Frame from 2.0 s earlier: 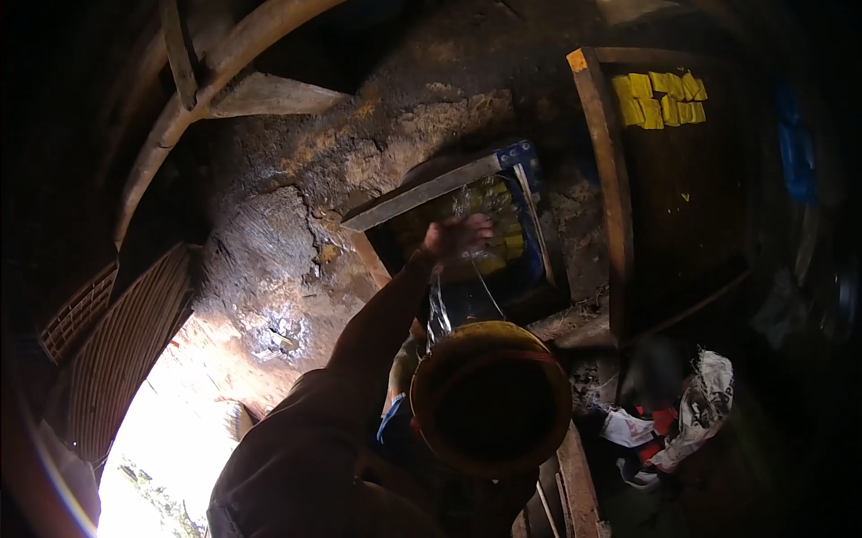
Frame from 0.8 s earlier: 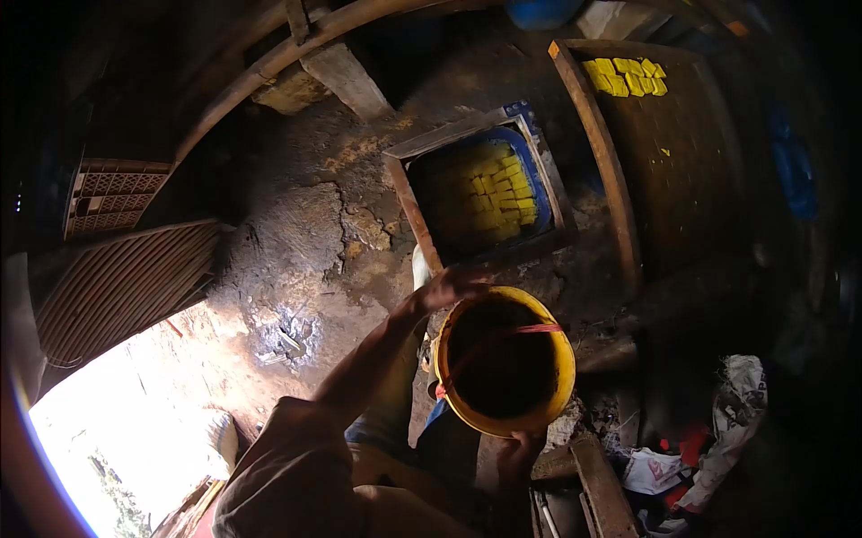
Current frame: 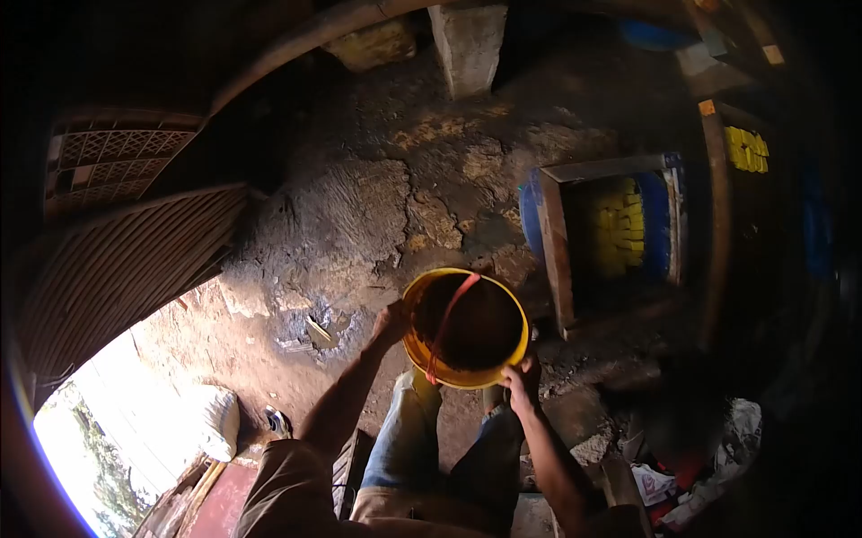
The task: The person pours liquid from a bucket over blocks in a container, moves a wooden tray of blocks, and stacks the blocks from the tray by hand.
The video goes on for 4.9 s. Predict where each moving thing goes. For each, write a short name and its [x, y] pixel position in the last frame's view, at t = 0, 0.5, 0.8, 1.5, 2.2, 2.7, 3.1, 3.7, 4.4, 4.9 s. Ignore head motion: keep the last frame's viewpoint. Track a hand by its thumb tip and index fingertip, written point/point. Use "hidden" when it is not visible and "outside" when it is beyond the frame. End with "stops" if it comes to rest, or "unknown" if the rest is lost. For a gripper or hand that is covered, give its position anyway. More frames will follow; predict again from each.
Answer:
yellow bucket with red handle: [466, 328] [437, 238] stops
stack of yellow blocks: [758, 154] [758, 154] [758, 154] [758, 154] [758, 154] [759, 154] [760, 147] [755, 146] [752, 165] [775, 169]
left hand: [411, 306]/[408, 307] [393, 238]/[390, 238] [385, 263]/[380, 247] [561, 259]/[560, 238] [589, 275]/[580, 267] [583, 272]/[572, 251] [696, 200]/[687, 179] [764, 187]/[759, 171] [773, 185]/[768, 175] [758, 153]/[753, 152]
right hand: [504, 368]/[517, 358] [477, 262]/[480, 253] [465, 284]/[469, 272] [679, 256]/[676, 247] [731, 278]/[729, 270] [760, 163]/[762, 163] [764, 148]/[768, 146] [757, 147]/[755, 139] [756, 164]/[754, 159] [779, 172]/[772, 160]

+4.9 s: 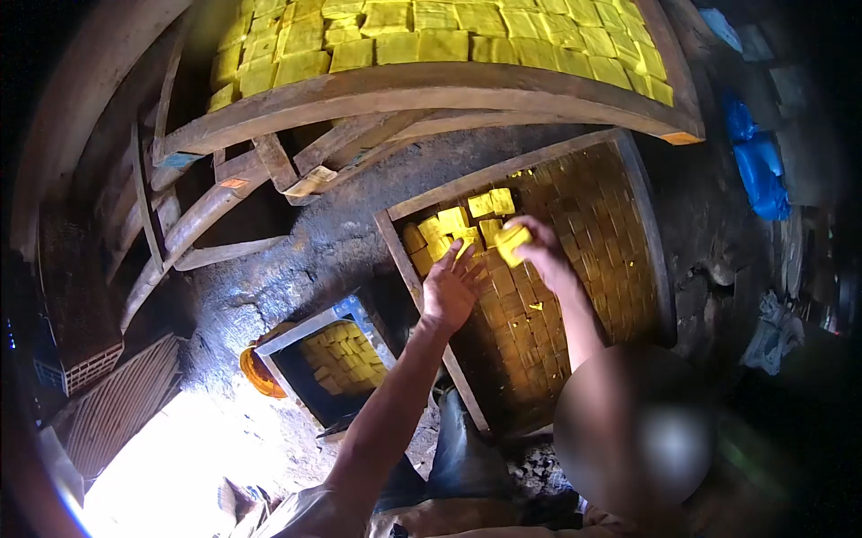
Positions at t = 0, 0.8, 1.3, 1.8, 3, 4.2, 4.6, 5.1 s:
stack of yellow blocks: [512, 243] [409, 340] [397, 358] [390, 365] [356, 373] [369, 389] [361, 391] [359, 396]
stack of yellow blocks: [490, 204] [490, 203] [481, 212] [478, 241] [400, 368] [399, 403] [392, 405] [390, 410]
stack of yellow blocks: [426, 241] [426, 241] [426, 241] [426, 241] [426, 241] [421, 247] [440, 254] [453, 298]
left hand: [444, 254]/[462, 241] [382, 332]/[410, 308] [376, 352]/[401, 325] [373, 357]/[398, 323] [340, 368]/[348, 343] [349, 385]/[371, 364] [346, 387]/[367, 370] [344, 396]/[365, 375]
right hand: [513, 249]/[508, 230] [503, 205]/[499, 187] [485, 218]/[474, 197] [485, 243]/[478, 220] [404, 384]/[391, 358] [434, 243]/[419, 226] [445, 257]/[435, 240] [456, 307]/[444, 284]

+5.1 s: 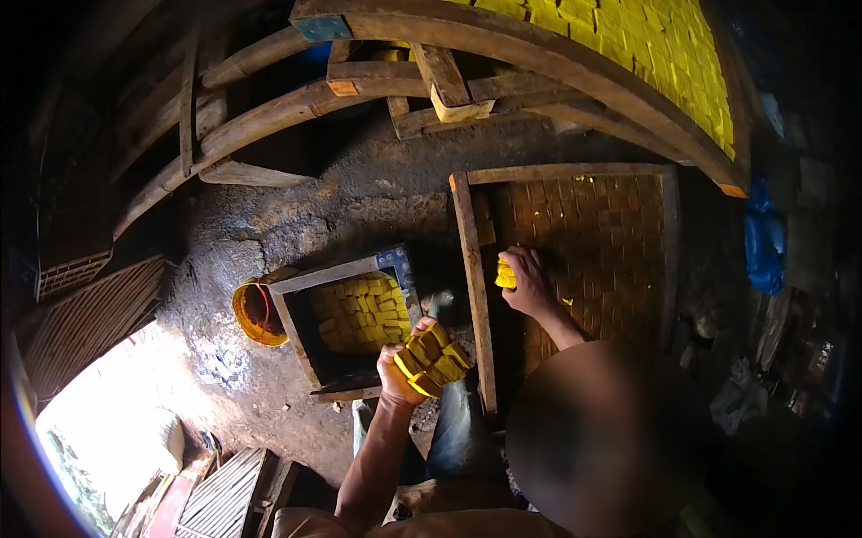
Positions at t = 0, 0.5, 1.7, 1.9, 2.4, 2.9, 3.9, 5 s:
stack of yellow blocks: [422, 350] [417, 354] [410, 368] [402, 382] [332, 417] [303, 426] [300, 397] [307, 412]
stack of yellow blocks: [443, 370] [439, 373] [431, 387] [418, 403] [340, 433] [309, 435] [305, 410] [340, 294]
stack of yellow blocks: [506, 273] [508, 272] [508, 265] [501, 266] [392, 330] [330, 304] hidden hidden
left hand: [401, 348]/[428, 328] [395, 348]/[423, 331] [387, 365]/[419, 340] [377, 381]/[409, 358] [308, 414]/[330, 395] [282, 425]/[301, 407] [278, 395]/[298, 380] [278, 395]/[306, 377]
right hand: [505, 282]/[503, 258] [482, 216]/[483, 201] [512, 269]/[510, 230] [498, 291]/[493, 252] [390, 354]/[387, 326] [330, 307]/[329, 283] [325, 324]/[318, 307] [333, 285]/[347, 274]

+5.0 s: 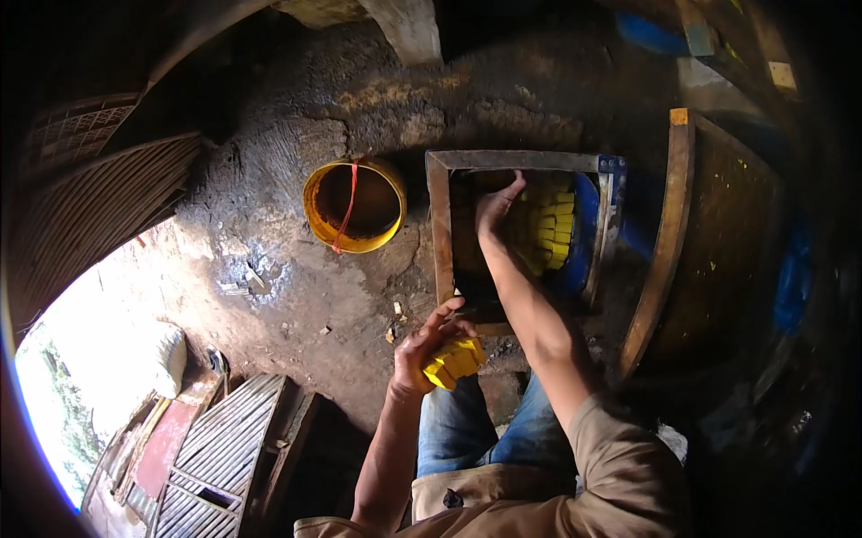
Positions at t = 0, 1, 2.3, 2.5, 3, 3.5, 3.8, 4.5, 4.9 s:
wooden tray with dark woven bottom: [714, 249] [714, 249] [696, 263] [712, 282] [746, 351] [779, 345] [789, 335] [809, 257] [818, 235]
stack of yellow blocks: [454, 360] [547, 184] [542, 181] [542, 181] [542, 181] hidden hidden hidden hidden
left hand: [422, 331]/[462, 302] [464, 288]/[477, 269] [625, 357]/[623, 344] [658, 348]/[652, 332] [714, 366]/[710, 363] [774, 369]/[779, 368] [781, 321]/[779, 321] [812, 274]/[806, 264] [757, 348]/[750, 343]
right hand: [483, 179]/[512, 168] [522, 178]/[569, 169] [650, 360]/[647, 351] [639, 356]/[637, 348] [706, 398]/[704, 399] [755, 375]/[753, 369] [779, 356]/[776, 355] [803, 241]/[799, 251] [809, 218]/[804, 218]

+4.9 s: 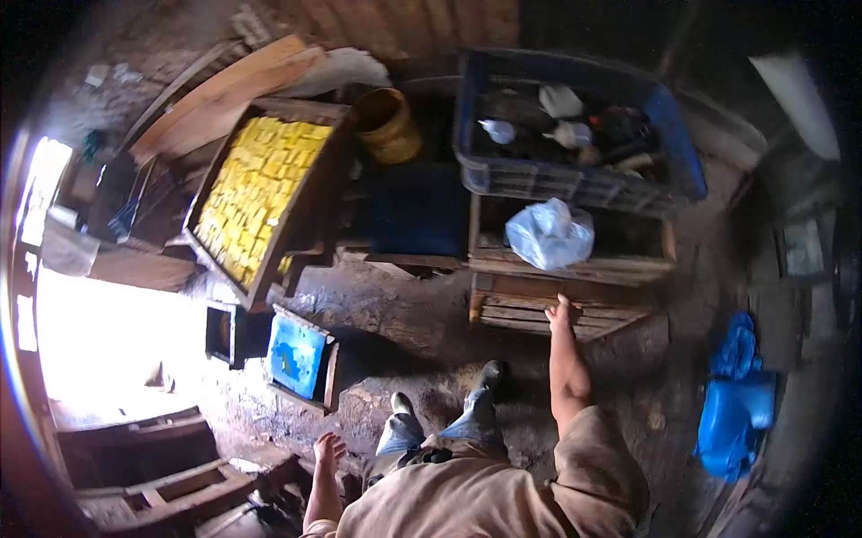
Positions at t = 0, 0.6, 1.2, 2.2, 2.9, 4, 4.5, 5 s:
wooden tray with dark woven bottom: [563, 304] [320, 142] stops
wooden tray full of yellow blocks: [260, 198] [260, 198] [258, 216] [277, 296] [248, 302] [266, 310] [266, 309] [273, 317]
left hand: [333, 436]/[334, 432] [242, 334]/[247, 327] [253, 309]/[254, 308] [238, 365]/[244, 369] [198, 334]/[200, 335] [208, 323]/[213, 329] [216, 325]/[219, 325] [218, 328]/[222, 328]
right hand: [559, 292]/[566, 299] [371, 371]/[378, 361] [339, 320]/[347, 309] [284, 260]/[323, 246] [305, 320]/[321, 318] [326, 339]/[359, 345] [310, 320]/[322, 320] [327, 329]/[342, 328]

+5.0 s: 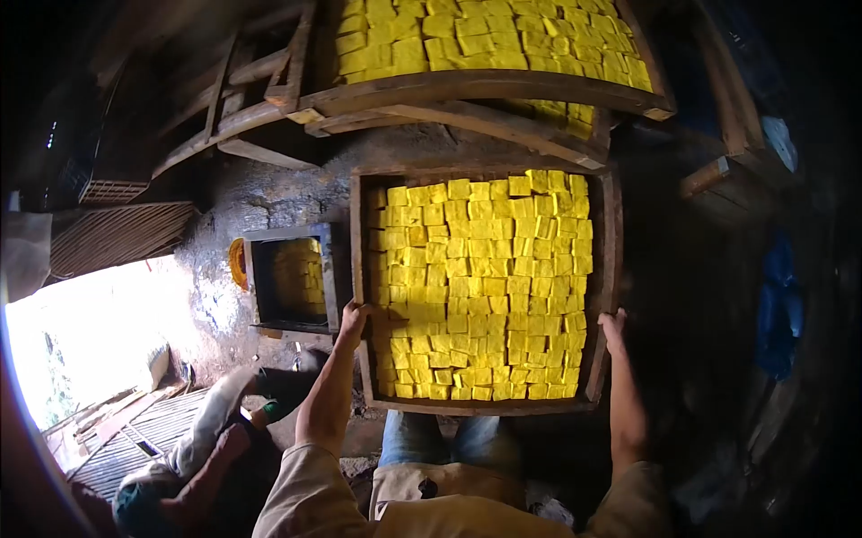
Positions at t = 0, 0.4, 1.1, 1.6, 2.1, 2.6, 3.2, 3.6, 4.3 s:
wooden tray full of yellow blocks: [485, 289] [483, 283] [458, 285] stops
stack of yellow blocks: hidden hidden [531, 380] [530, 380] [530, 372] [535, 359] [527, 350] [503, 379] [468, 378]
left hand: [371, 309]/[372, 306] [368, 298]/[371, 295] [378, 311]/[369, 299] [473, 385]/[485, 376] [479, 379]/[489, 371] [488, 376]/[492, 366] [509, 359]/[516, 353] [510, 372]/[518, 364] [469, 367]/[479, 365]
right hand: [601, 318]/[607, 314] [600, 320]/[605, 320] [530, 392]/[541, 384] [530, 383]/[539, 382] [527, 374]/[542, 368] [530, 366]/[546, 361] [527, 354]/[535, 346] [527, 388]/[542, 382] [512, 376]/[526, 373]

